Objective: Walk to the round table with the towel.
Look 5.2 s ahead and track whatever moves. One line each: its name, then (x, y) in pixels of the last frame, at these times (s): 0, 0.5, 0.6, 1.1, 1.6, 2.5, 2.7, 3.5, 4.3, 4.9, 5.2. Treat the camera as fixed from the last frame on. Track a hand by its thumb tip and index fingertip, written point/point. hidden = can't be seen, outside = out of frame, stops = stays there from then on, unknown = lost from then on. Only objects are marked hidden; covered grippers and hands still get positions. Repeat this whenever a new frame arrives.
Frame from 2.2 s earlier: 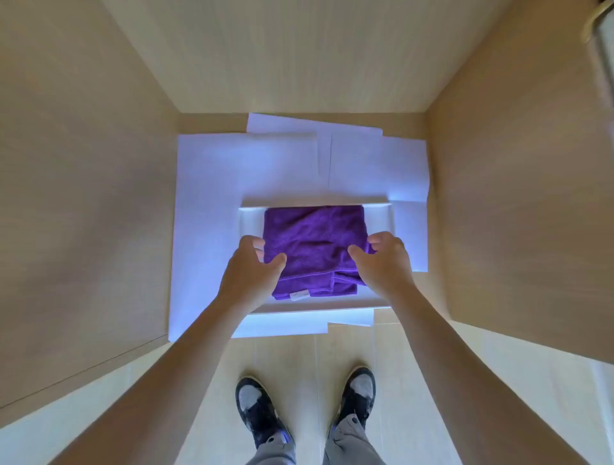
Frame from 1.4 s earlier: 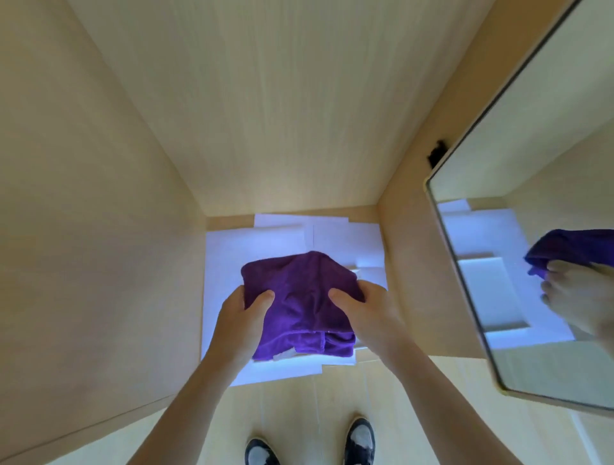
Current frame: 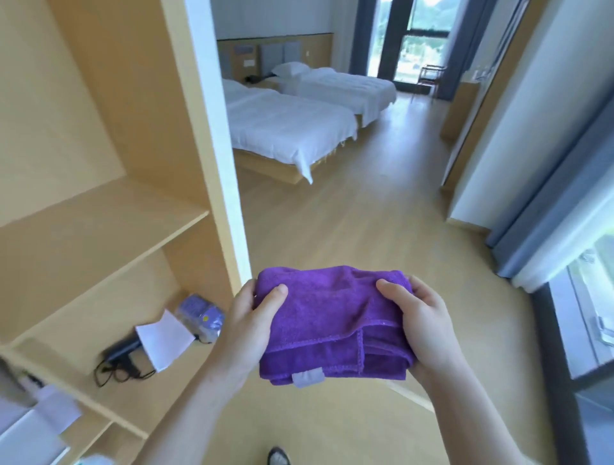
purple towel: (334, 324) (367, 181) (371, 164) (370, 118) (320, 103) (282, 75) (265, 74) (217, 60) (178, 64) (146, 72) (133, 81)
left hand: (284, 284)/(294, 281) (337, 166)/(339, 168) (343, 153)/(344, 157) (352, 115)/(348, 124) (306, 106)/(301, 106) (274, 67)/(279, 67) (255, 69)/(258, 67) (214, 53)/(211, 58) (170, 53)/(171, 57) (142, 73)/(146, 76) (123, 79)/(127, 79)
right hand: (377, 287)/(376, 294) (397, 156)/(401, 157) (401, 139)/(404, 141) (387, 99)/(384, 97) (325, 86)/(323, 86) (278, 71)/(275, 67) (263, 71)/(261, 66) (216, 51)/(215, 46) (179, 67)/(178, 67) (140, 66)/(138, 66) (131, 80)/(134, 81)

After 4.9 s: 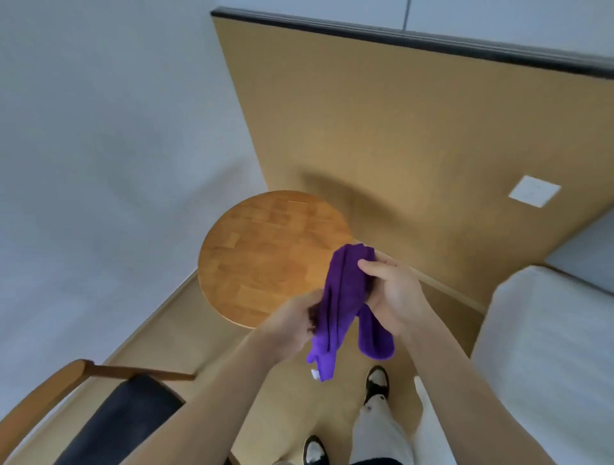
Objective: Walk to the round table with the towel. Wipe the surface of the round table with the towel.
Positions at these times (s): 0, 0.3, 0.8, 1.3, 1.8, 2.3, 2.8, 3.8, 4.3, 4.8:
purple towel: (345, 302) (333, 252) (312, 233) (298, 242) (305, 239) (311, 237) (313, 230) (307, 213) stops
left hand: (323, 288)/(340, 303) (290, 233)/(294, 243) (266, 221)/(258, 220) (265, 250)/(267, 244) (275, 224)/(273, 217) (291, 228)/(294, 224) (282, 225)/(277, 211) (282, 225)/(275, 209) (275, 225)/(266, 213) (271, 224)/(264, 213)
right hand: (357, 267)/(343, 263) (365, 233)/(369, 243) (339, 220)/(333, 215) (333, 227)/(325, 217) (306, 205)/(308, 192) (302, 222)/(301, 206) (310, 216)/(308, 194) (285, 220)/(278, 205) (282, 207)/(274, 190) (289, 206)/(276, 195)

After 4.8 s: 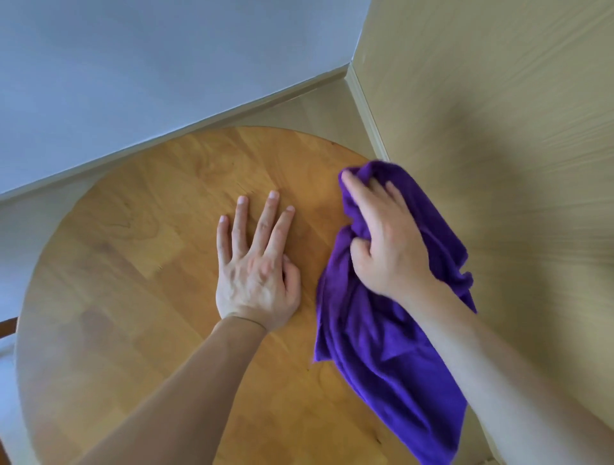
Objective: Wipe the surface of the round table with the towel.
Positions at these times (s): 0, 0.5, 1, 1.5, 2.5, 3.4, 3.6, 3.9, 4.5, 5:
purple towel: (395, 307) (387, 297) (384, 258) (395, 276) (402, 311) (395, 261) (384, 254) (409, 289) (398, 283) (385, 250)
left hand: (282, 258)/(284, 207) (283, 260)/(281, 208) (283, 259)/(283, 207) (281, 262)/(282, 208) (285, 266)/(282, 208) (280, 256)/(272, 202) (279, 256)/(272, 201) (279, 256)/(271, 201) (281, 262)/(275, 207) (286, 256)/(274, 206)
right hand: (361, 238)/(349, 173) (341, 264)/(318, 201) (318, 211)/(313, 145) (364, 212)/(368, 144) (357, 308)/(339, 237) (360, 213)/(374, 144) (319, 231)/(306, 162) (373, 262)/(345, 204) (358, 275)/(325, 218) (319, 250)/(300, 181)

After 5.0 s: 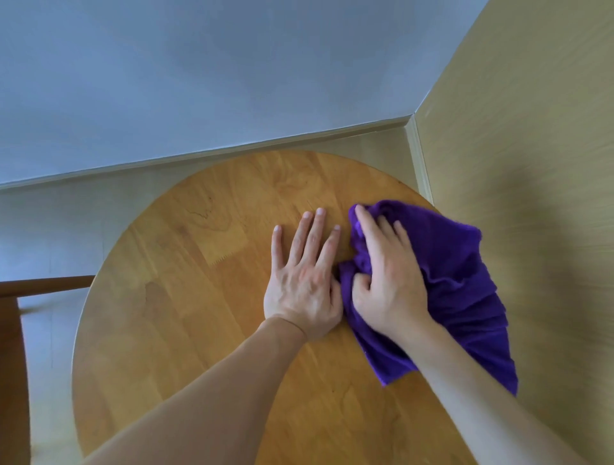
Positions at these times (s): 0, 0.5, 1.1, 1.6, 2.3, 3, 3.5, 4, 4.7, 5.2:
purple towel: (432, 290) (436, 293) (448, 316) (430, 303) (426, 286) (419, 273) (421, 257) (435, 274) (402, 264) (372, 250)
left hand: (334, 274)/(332, 226) (329, 277)/(331, 227) (329, 276)/(332, 225) (329, 275)/(331, 224) (329, 275)/(331, 224) (332, 268)/(330, 224) (331, 285)/(332, 231) (263, 262)/(252, 205) (252, 261)/(246, 215) (230, 246)/(215, 208)
right hand: (366, 276)/(362, 209) (387, 263)/(406, 197) (406, 295)/(418, 227) (363, 307)/(347, 238) (360, 286)/(347, 214) (347, 270)/(338, 200) (357, 230)/(362, 160) (379, 255)/(389, 186) (345, 263)/(333, 194) (298, 271)/(280, 205)

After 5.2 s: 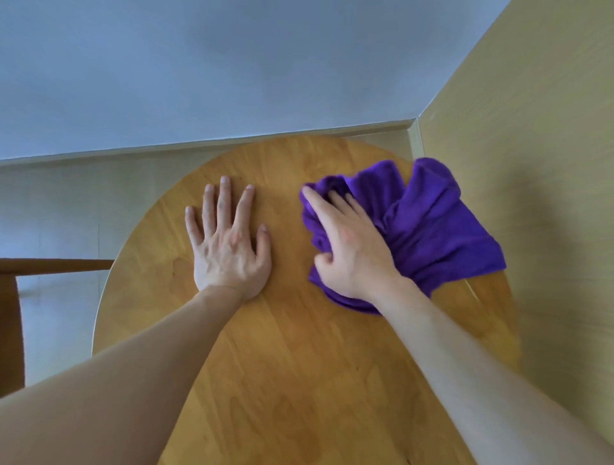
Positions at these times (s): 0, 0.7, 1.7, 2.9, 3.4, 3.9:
purple towel: (401, 235) (401, 242) (382, 203) (378, 203) (371, 217) (349, 205)
left hand: (260, 227)/(247, 188) (261, 231)/(245, 188) (257, 232)/(244, 188) (253, 232)/(244, 188) (256, 234)/(248, 190) (251, 239)/(247, 202)
right hand: (327, 254)/(313, 188) (341, 266)/(307, 207) (294, 191)/(307, 134) (318, 189)/(317, 135) (316, 227)/(305, 173) (283, 222)/(263, 173)

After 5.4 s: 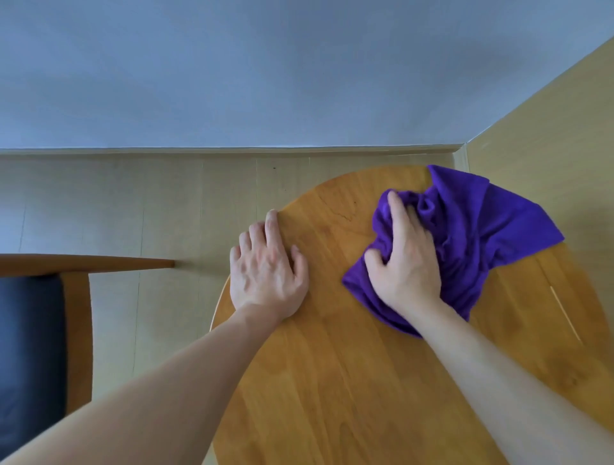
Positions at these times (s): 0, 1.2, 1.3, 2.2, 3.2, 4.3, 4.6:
purple towel: (446, 244) (434, 250) (439, 241) (412, 241) (407, 262) (387, 270) (392, 254)
left hand: (294, 244)/(270, 216) (288, 244)/(271, 214) (289, 244)/(271, 214) (274, 265)/(253, 227) (251, 308)/(220, 284) (237, 310)/(219, 286) (237, 310)/(219, 285)
right hand: (374, 247)/(395, 195) (358, 267)/(364, 212) (371, 235)/(386, 185) (316, 250)/(317, 195) (325, 318)/(291, 269) (295, 322)/(264, 275) (297, 271)/(290, 213)

